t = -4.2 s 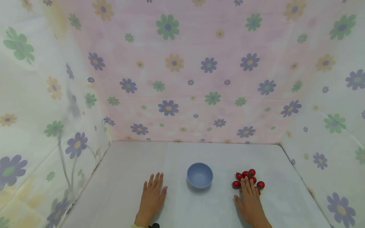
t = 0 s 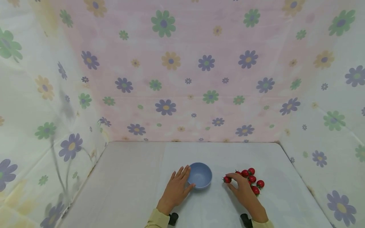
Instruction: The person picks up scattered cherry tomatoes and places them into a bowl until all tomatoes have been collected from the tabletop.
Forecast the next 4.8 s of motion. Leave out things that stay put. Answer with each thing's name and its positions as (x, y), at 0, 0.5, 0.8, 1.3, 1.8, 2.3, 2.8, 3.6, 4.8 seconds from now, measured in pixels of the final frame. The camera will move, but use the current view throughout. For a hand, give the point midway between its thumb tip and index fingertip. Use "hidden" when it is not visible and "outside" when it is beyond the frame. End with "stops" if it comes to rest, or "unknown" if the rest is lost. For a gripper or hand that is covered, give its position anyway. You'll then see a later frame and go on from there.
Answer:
red cherry tomato: (228, 179) (226, 177) (224, 175) (220, 174) (216, 173) (210, 173) (207, 173) (205, 174) (193, 176)
right hand: (222, 180) (221, 178) (219, 176) (215, 175) (210, 174) (206, 174) (203, 174) stops

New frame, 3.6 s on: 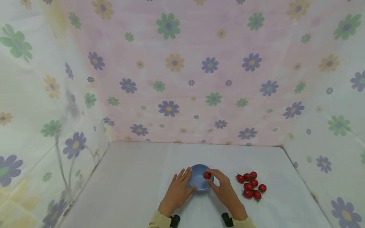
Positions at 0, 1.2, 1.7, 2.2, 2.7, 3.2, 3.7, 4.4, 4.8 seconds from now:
red cherry tomato: (207, 175) (195, 177) stops
right hand: (203, 176) (203, 176) (205, 177) (209, 178) (215, 177) (218, 178) (224, 176) (231, 178) (232, 180)

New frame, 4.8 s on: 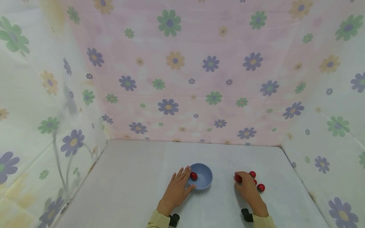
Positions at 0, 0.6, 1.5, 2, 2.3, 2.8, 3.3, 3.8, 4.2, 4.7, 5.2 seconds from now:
red cherry tomato: (238, 178) (235, 179) (232, 179) (233, 180) (231, 180) (228, 178) (224, 176) (219, 174) (213, 174) (208, 174) (205, 175)
right hand: (231, 179) (230, 179) (228, 180) (227, 180) (226, 180) (223, 178) (219, 176) (213, 175) (208, 176) (203, 175) (200, 176)

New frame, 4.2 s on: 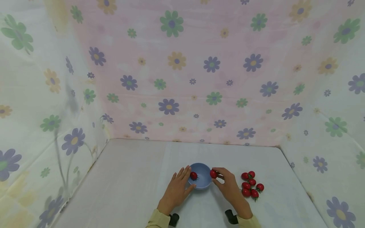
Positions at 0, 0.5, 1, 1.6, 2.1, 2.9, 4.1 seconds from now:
red cherry tomato: (214, 174) (209, 173) (206, 174) (204, 174) (203, 174) (201, 181) (201, 181)
right hand: (208, 175) (203, 175) (201, 175) (199, 174) (198, 175) (198, 174) (212, 184)

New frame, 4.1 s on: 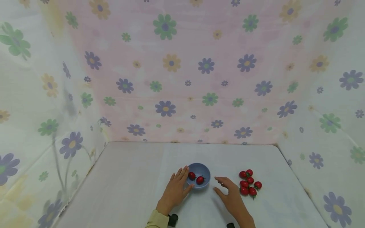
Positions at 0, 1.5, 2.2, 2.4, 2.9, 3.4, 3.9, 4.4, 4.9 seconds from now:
red cherry tomato: (244, 191) (243, 191) (240, 191) (240, 191) (239, 190) (236, 188) (231, 183) (226, 178) (218, 177)
right hand: (210, 183) (235, 188) (236, 192) (236, 192) (235, 191) (232, 188) (227, 184) (221, 179) (213, 177)

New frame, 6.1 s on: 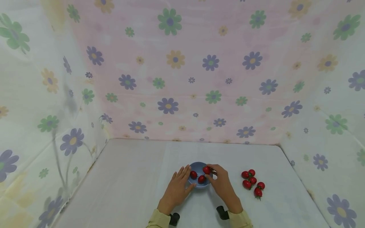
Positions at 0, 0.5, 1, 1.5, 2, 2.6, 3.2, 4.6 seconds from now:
right hand: (201, 171) (199, 170) (198, 169) (198, 170) (201, 172) (216, 177) (232, 181) (238, 185)

